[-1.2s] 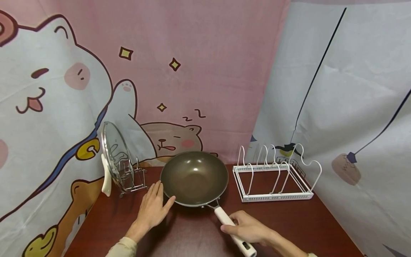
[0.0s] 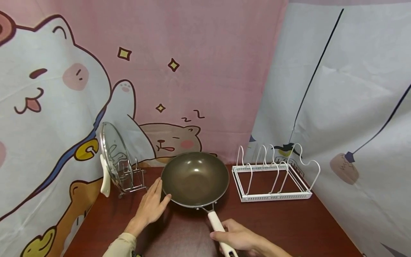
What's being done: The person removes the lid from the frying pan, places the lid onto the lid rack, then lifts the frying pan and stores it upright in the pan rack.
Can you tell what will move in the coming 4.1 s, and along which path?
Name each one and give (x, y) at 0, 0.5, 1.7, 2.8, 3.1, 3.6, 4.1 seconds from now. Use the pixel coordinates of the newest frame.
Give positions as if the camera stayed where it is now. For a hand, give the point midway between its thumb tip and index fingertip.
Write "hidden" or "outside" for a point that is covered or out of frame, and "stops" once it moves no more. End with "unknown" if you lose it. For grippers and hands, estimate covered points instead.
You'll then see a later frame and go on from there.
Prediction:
left hand: (169, 188) (174, 191) (176, 190) (175, 187) (178, 189) (186, 193) (189, 209)
right hand: (218, 240) (216, 241) (205, 242) (196, 239) (197, 238) (200, 237) (205, 231)

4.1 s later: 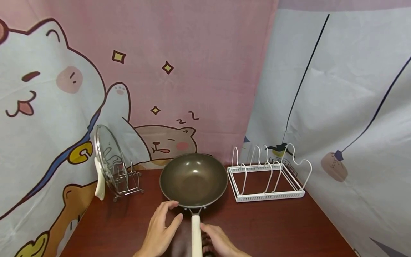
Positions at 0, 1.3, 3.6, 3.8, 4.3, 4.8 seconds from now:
right hand: (200, 231) (197, 223) (188, 218) stops

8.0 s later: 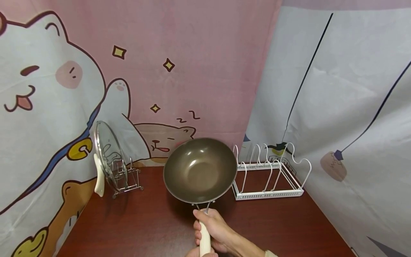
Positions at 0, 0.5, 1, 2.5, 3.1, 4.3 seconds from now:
frying pan with white handle: (200, 171) (202, 168) (205, 163) (212, 154) (215, 152) (223, 148)
right hand: (199, 217) (201, 216) (203, 213) (209, 207) (211, 205) (221, 204)

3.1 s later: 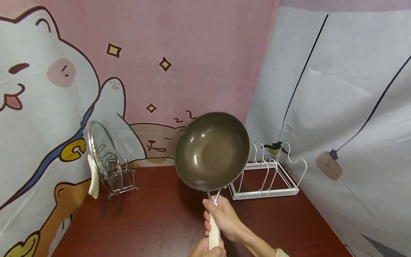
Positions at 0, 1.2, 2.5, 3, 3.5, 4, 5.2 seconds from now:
frying pan with white handle: (213, 152) (220, 148) (233, 144) (237, 141) (239, 138) (242, 137) (252, 136)
left hand: (228, 254) (239, 252) (251, 251) (253, 250) (256, 246) (258, 245) (263, 247)
right hand: (209, 206) (219, 204) (231, 201) (234, 198) (237, 196) (238, 196) (247, 196)

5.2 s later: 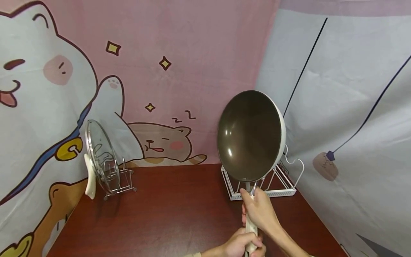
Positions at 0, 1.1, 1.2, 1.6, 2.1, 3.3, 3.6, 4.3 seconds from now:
frying pan with white handle: (251, 137) (265, 135) (265, 135) (266, 134) (265, 134) (260, 139) (258, 140) (256, 143)
left hand: (263, 247) (275, 247) (276, 247) (278, 246) (281, 243) stops
right hand: (246, 197) (260, 195) stops

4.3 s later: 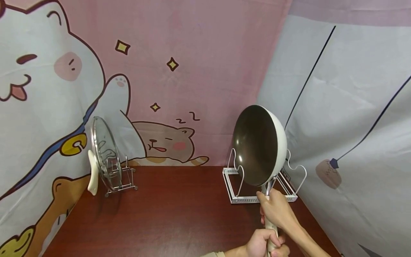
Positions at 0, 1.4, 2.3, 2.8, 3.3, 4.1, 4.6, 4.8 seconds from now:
frying pan with white handle: (259, 146) (256, 151) (253, 155) (252, 156) (251, 159) (249, 161) stops
left hand: (282, 246) (280, 243) (276, 244) (274, 244) stops
right hand: (264, 199) (262, 201) (259, 203) (258, 204) (258, 206) stops

